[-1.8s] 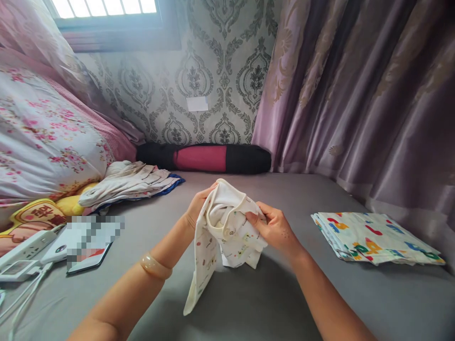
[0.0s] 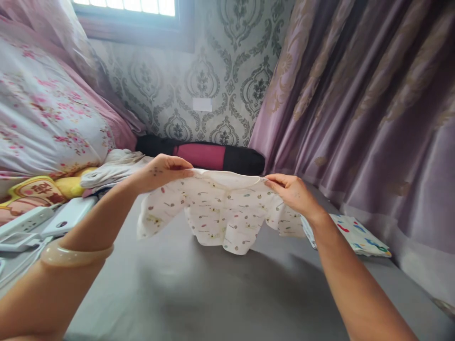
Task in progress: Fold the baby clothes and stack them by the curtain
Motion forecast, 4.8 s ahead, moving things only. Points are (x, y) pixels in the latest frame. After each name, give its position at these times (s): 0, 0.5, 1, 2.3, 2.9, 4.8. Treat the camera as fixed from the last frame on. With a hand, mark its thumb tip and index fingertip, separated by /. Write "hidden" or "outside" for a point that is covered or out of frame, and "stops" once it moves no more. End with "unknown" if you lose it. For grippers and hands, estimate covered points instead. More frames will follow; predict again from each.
white patterned baby shirt: (226, 208) (226, 187) (238, 178) (215, 241) (215, 246) (221, 214)
right hand: (264, 182)/(261, 181) (266, 161)/(262, 165) (272, 157)/(268, 160) (249, 194)/(249, 196) (238, 207)/(237, 207) (267, 215)/(264, 213)

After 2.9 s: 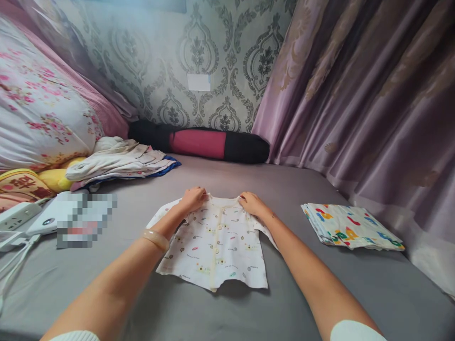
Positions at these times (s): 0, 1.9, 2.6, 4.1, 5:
white patterned baby shirt: (216, 240) (222, 208) stops
left hand: (206, 195)/(205, 197) (185, 181)/(180, 188) unknown
right hand: (240, 200)/(239, 200) (271, 208)/(269, 206) (285, 202)/(283, 202) (252, 230)/(260, 240) (256, 233)/(265, 238)

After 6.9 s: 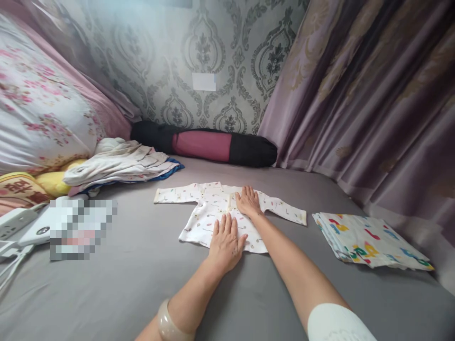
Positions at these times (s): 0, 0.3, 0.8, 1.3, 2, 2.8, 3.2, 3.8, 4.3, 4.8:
left hand: (243, 234)/(236, 219) (220, 221)/(216, 210) (221, 224)/(213, 211) (220, 223)/(212, 209) (205, 215)/(204, 210) (194, 218)/(188, 218) (229, 232)/(224, 232) (229, 243)/(227, 234) (227, 242)/(230, 237) (232, 241)/(229, 240)
right hand: (238, 192)/(244, 187) (219, 203)/(219, 194) (208, 190)/(212, 183) (198, 192)/(200, 187) (215, 196)/(212, 194) (220, 269)/(222, 242) (263, 229)/(259, 231) (266, 240)/(268, 234) (265, 237)/(267, 239) (263, 233)/(265, 233)

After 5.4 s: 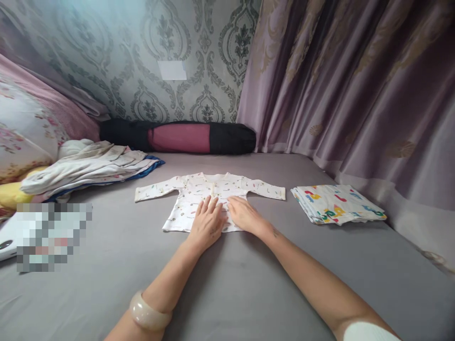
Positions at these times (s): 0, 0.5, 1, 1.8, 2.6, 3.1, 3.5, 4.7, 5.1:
left hand: (223, 218)/(221, 207) (226, 219)/(222, 205) (225, 215)/(221, 202) (226, 216)/(222, 203) (232, 198)/(229, 197) (243, 192)/(242, 184) (245, 192)/(244, 182) (203, 195)/(202, 184) (202, 198)/(201, 190)
right hand: (231, 204)/(227, 205) (218, 181)/(217, 182) (214, 175)/(213, 176) (244, 173)/(242, 167) (278, 188)/(286, 186) (272, 179)/(271, 177) (273, 168)/(274, 165) (238, 174)/(239, 170) (232, 176)/(235, 173)

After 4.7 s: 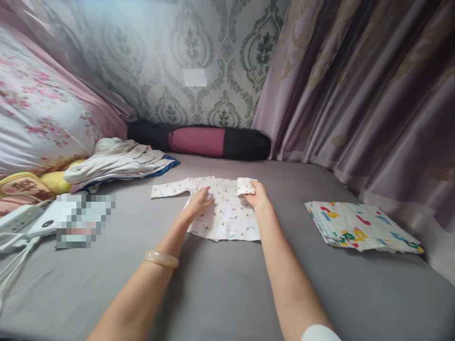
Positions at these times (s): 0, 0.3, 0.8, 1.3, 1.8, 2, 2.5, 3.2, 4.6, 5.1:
left hand: (213, 199)/(213, 188) (211, 202)/(212, 193) (210, 204)/(213, 197) (208, 204)/(213, 200) (208, 203)/(210, 199) (207, 202)/(210, 196) (208, 202)/(211, 198) (206, 203)/(209, 197) (203, 203)/(206, 201) (202, 200)/(205, 197)
right hand: (249, 182)/(250, 177) (243, 183)/(246, 180) (229, 178)/(229, 175) (216, 186)/(217, 177) (215, 176)/(214, 177) (222, 181)/(222, 176) (209, 194)/(212, 186) (227, 192)/(233, 185) (242, 190)/(251, 185) (227, 187)/(238, 182)

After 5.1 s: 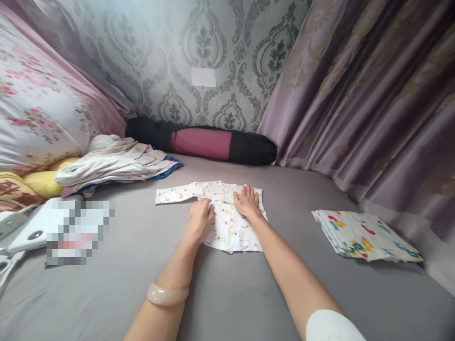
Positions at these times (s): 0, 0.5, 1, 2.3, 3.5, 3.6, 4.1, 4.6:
left hand: (211, 208)/(214, 204) (212, 208)/(214, 204) (201, 198)/(204, 196) (154, 202)/(150, 200) (177, 179)/(176, 170) (179, 178)/(177, 170) (213, 182)/(214, 176) (203, 199)/(209, 195)
right hand: (236, 193)/(245, 187) (225, 191)/(234, 186) (226, 192)/(233, 186) (178, 197)/(175, 201) (197, 193)/(203, 186) (198, 191)/(202, 186) (240, 186)/(228, 193) (234, 195)/(233, 190)

